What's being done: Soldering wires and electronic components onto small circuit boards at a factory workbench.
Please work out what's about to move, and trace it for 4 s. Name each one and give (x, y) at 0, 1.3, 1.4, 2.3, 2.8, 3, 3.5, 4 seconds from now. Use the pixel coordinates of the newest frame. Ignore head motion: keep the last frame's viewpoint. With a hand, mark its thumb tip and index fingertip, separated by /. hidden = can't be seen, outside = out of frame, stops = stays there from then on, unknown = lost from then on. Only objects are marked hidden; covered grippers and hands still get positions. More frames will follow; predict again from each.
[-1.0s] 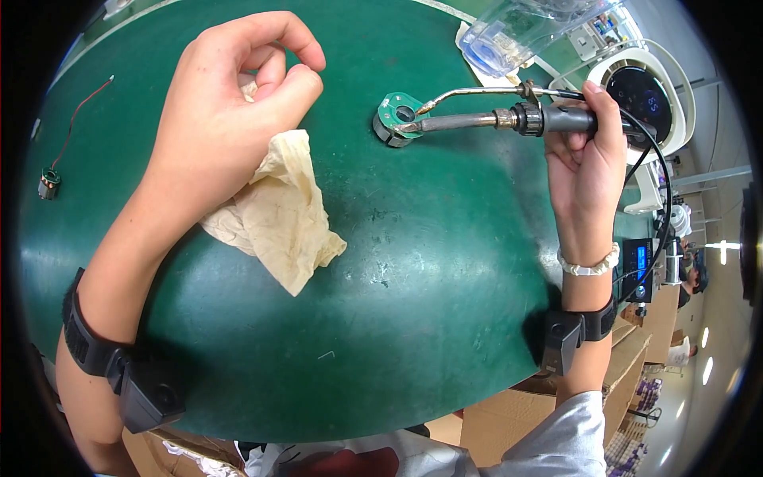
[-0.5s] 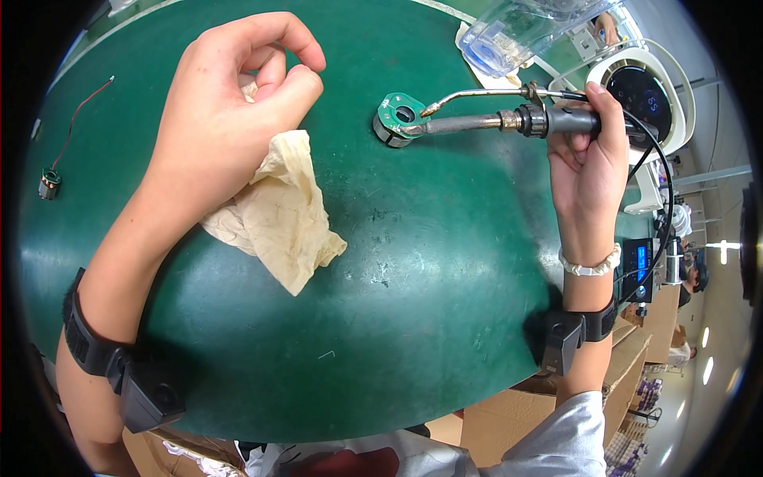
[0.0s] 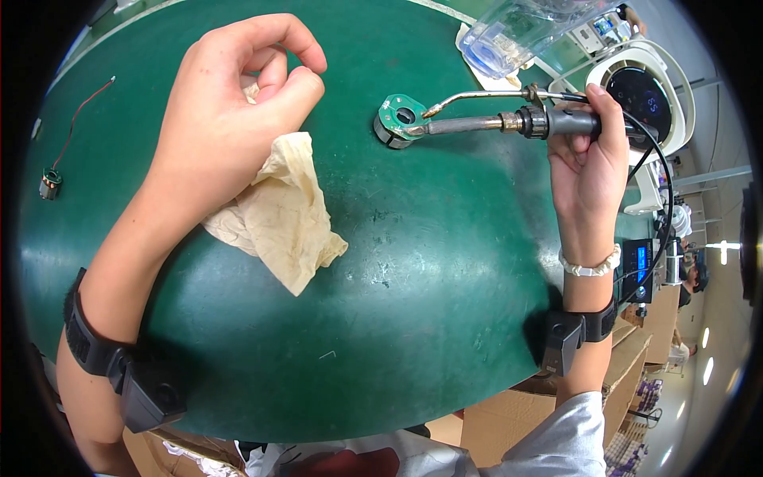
soldering iron with solder feed tube: (533, 122) (615, 147) (610, 160) (644, 162) (608, 161) (595, 153) (612, 159) (603, 159)
small motor with round green circuit board: (398, 120) (398, 120) (398, 120) (398, 120) (398, 120) (398, 120) (398, 120) (401, 166)
right hand: (595, 90)/(591, 117) (677, 133)/(667, 143) (678, 137)/(671, 148) (712, 158)/(703, 174) (683, 134)/(675, 153) (666, 127)/(658, 129) (675, 134)/(668, 124) (668, 123)/(664, 141)

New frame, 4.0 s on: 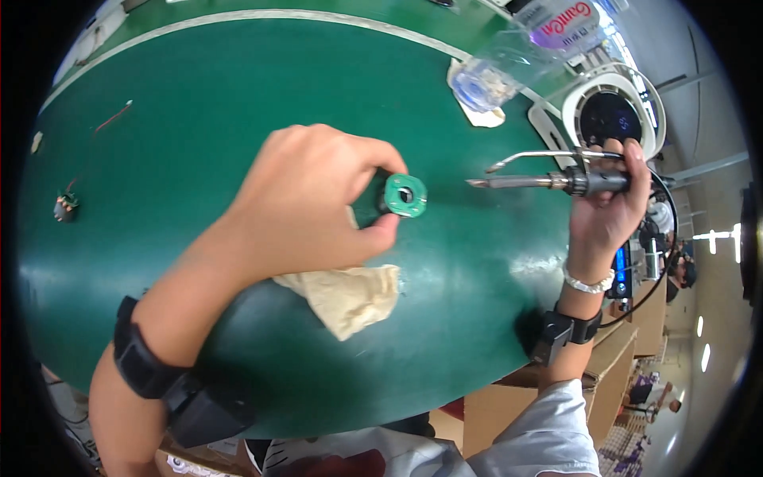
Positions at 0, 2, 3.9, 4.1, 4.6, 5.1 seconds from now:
soldering iron with solder feed tube: (576, 181) (534, 177) (529, 173) (532, 174) (548, 165) (579, 156)
left hand: (379, 215)/(393, 179) (362, 210)/(387, 171) unknown
right hand: (634, 147)/(631, 161) (602, 131)/(595, 155) (592, 127)/(591, 147) (595, 126)/(590, 148) (604, 127)/(596, 142) (623, 137)/(615, 147)

